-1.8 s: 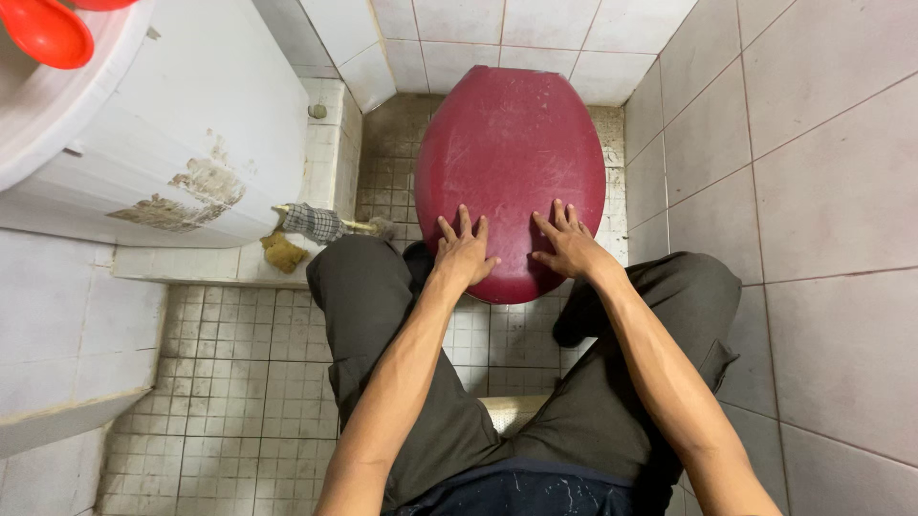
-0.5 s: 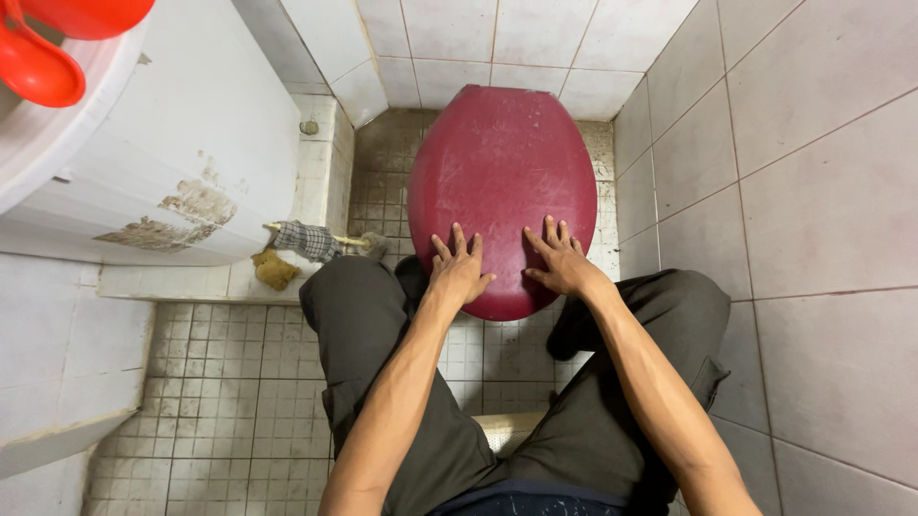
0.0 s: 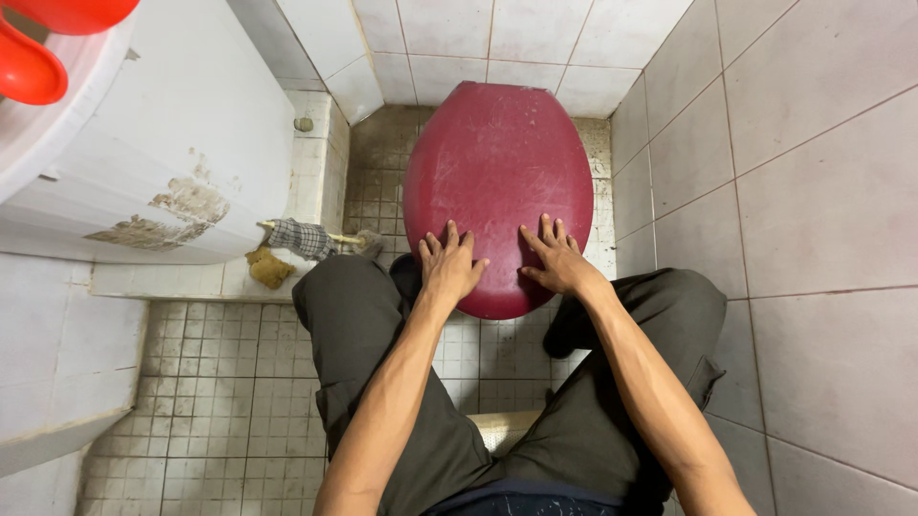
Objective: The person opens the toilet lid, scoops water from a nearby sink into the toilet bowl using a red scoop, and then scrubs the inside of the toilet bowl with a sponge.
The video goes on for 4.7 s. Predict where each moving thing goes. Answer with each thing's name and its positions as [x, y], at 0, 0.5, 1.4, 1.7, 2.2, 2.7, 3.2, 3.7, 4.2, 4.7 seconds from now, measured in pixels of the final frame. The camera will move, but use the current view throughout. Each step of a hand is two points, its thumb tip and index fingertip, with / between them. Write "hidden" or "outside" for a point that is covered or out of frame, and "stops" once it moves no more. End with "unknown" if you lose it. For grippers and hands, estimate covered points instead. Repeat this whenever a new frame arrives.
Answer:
maroon toilet lid: [498, 195] [498, 195] [503, 198] [503, 196] [511, 178] [518, 103] [504, 145] [501, 200] [503, 201] [516, 127]
maroon toilet seat: hidden hidden hidden hidden [511, 277] [518, 142] [504, 226] [497, 219] [492, 212] [487, 207]
left hand: [486, 262]/[467, 231] [485, 259]/[467, 232] [444, 233]/[414, 244] [432, 228]/[429, 236] [407, 208]/[413, 216] [401, 122]/[392, 104] [399, 167]/[387, 143] [443, 237]/[404, 236] [434, 228]/[413, 238] [428, 120]/[402, 121]
right hand: [523, 272]/[522, 226] [523, 275]/[521, 229] [559, 254]/[590, 234] [570, 236]/[587, 244] [618, 214]/[619, 209] [657, 144]/[654, 121] [629, 191]/[628, 168] [581, 252]/[591, 248] [580, 256]/[575, 257] [646, 143]/[663, 137]

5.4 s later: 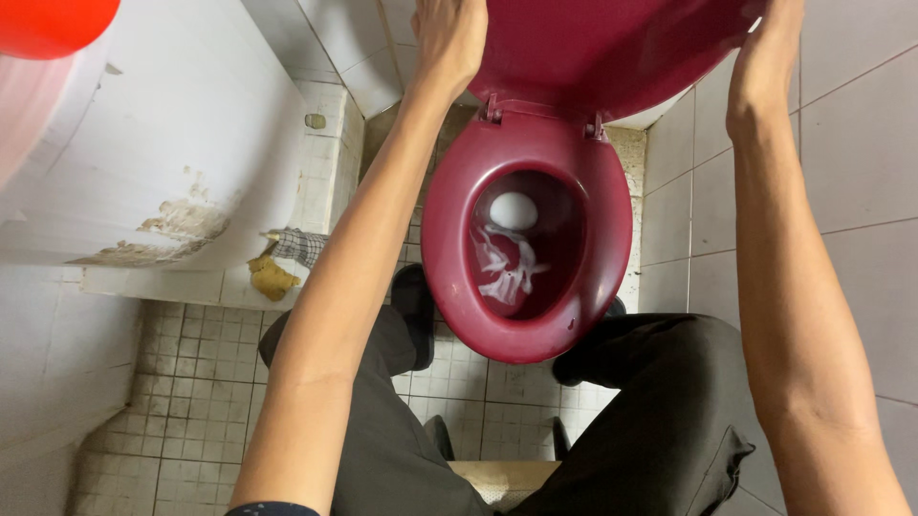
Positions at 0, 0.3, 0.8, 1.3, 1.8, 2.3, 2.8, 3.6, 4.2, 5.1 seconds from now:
maroon toilet lid: [602, 46] [611, 39] [576, 139] stops
red-orange water scoop: [52, 26] [52, 26] [52, 26] [52, 26] [52, 26] outside [171, 229] [262, 277] [307, 248] [251, 334]
left hand: outside outside [309, 182]/[324, 135] outside/[83, 237] outside outside outside outside outside outside
right hand: outside [788, 3]/outside [664, 122]/[709, 64] [366, 198]/[395, 102] [11, 229]/[60, 192] outside [148, 270]/[153, 255] [255, 336]/[268, 327] [295, 293]/[291, 280] [205, 361]/[203, 351]

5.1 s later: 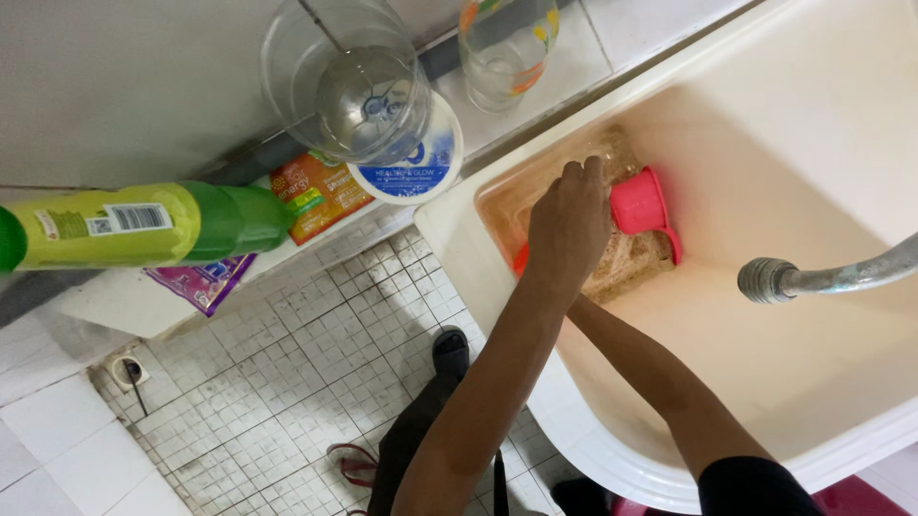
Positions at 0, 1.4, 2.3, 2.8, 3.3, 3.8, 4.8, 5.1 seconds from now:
red-orange water scoop: [522, 259] [514, 223] [820, 316] outside outside outside outside outside
left hand: [609, 194]/[596, 171] [626, 185]/[612, 161] [856, 229]/[780, 241] outside outside outside/[659, 491] [634, 514]/[639, 482] outside/[638, 484]
right hand: [519, 261]/[518, 247] [551, 264]/[546, 273] [857, 482]/[861, 418] outside outside outside outside outside

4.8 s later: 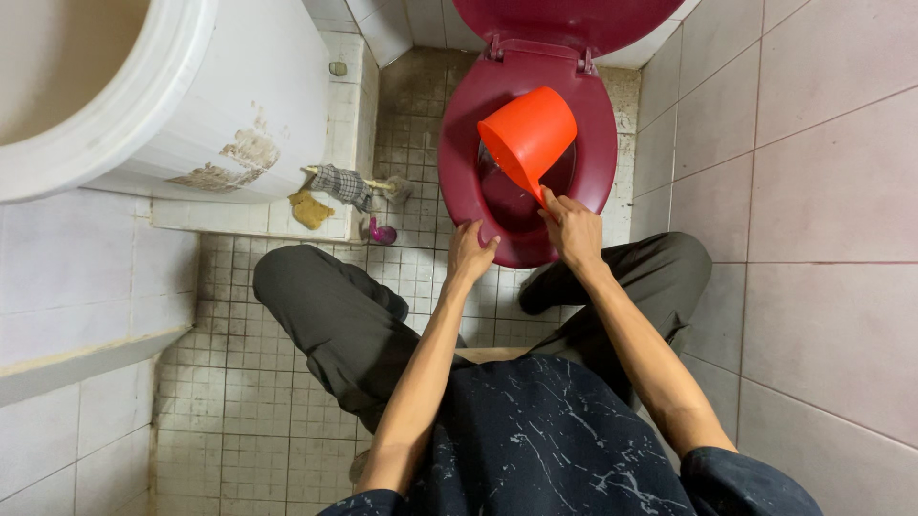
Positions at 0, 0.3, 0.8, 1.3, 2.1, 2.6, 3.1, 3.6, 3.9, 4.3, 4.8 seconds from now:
red-orange water scoop: [528, 136] [550, 141] [573, 150] [358, 46] [120, 36] [119, 42] [116, 55] [140, 54] [118, 69] [234, 5] [234, 5]
left hand: [497, 238]/[479, 219] [499, 239]/[481, 220] [493, 228]/[484, 212] [337, 188]/[308, 159] [10, 93]/outside [19, 98]/outside [14, 160]/outside [85, 229]/[55, 202] [63, 221]/[42, 187] [88, 248]/[81, 222] [256, 240]/[241, 236]
right hand: [541, 212]/[543, 187] [557, 219]/[560, 193] [564, 222]/[583, 197] [395, 174]/[401, 128] [51, 57]/[43, 12] [42, 45]/[86, 39] [70, 48]/[120, 54] [163, 127]/[150, 127] [121, 154]/[99, 164] [181, 146]/[167, 170] [300, 245]/[294, 223]

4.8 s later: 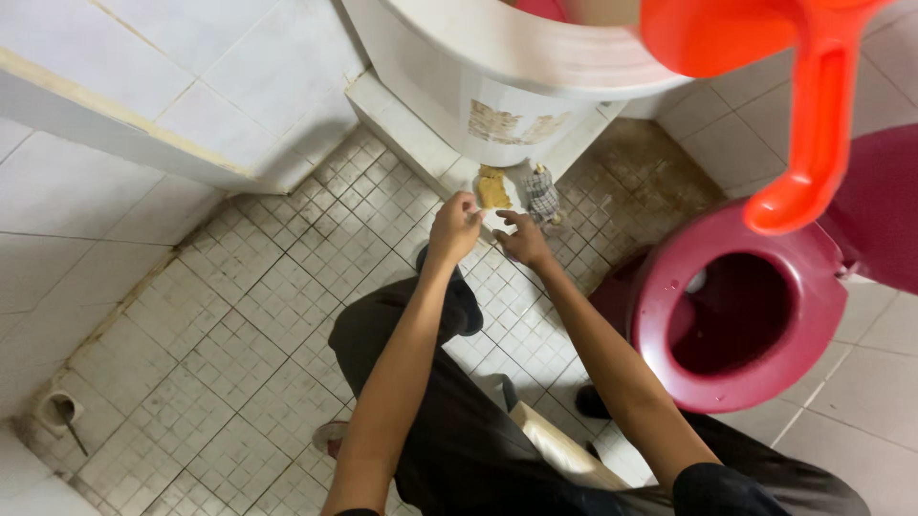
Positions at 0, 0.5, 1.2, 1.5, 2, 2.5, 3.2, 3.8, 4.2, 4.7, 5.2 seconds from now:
yellow-brown sponge: [492, 189] [483, 189] [529, 228] [613, 298] [652, 342] [642, 337] [666, 251] [679, 237] [641, 303] [660, 371] [677, 402]
left hand: [487, 210]/[477, 195] [500, 193]/[488, 182] [539, 228]/[548, 204] [615, 314]/[628, 290] [659, 369]/[688, 350] [661, 355]/[665, 347] [695, 254]/[704, 245] [704, 231]/[711, 226] [671, 307]/[670, 304] [674, 385]/[674, 376] [703, 416]/[708, 410]
right hand: [493, 232]/[499, 211] [479, 222]/[486, 202] [545, 249]/[542, 238] [646, 320]/[644, 307] [689, 386]/[691, 376] [670, 366]/[682, 353] [712, 267]/[713, 256] [718, 245]/[722, 236] [677, 323]/[681, 318] [688, 408]/[692, 401] [711, 432]/[717, 427]

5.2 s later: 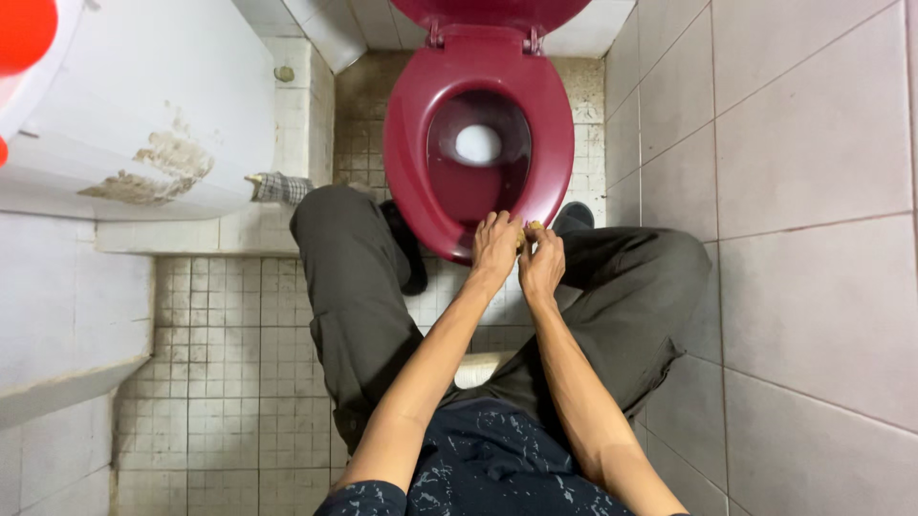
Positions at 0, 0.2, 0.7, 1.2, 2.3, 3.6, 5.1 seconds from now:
yellow-brown sponge: [529, 232] [540, 209] [577, 125] [577, 115] [415, 152] [407, 123] [435, 8]
left hand: [515, 233]/[516, 225] [528, 218]/[529, 208] [566, 128]/[563, 122] [563, 124]/[564, 119] [404, 167]/[403, 160] [394, 146]/[396, 136] [419, 22]/[420, 17]
right hand: [526, 239]/[527, 231] [539, 219]/[539, 211] [571, 134]/[573, 126] [570, 130]/[574, 123] [420, 167]/[413, 157] [409, 140]/[407, 133] [439, 23]/[433, 14]

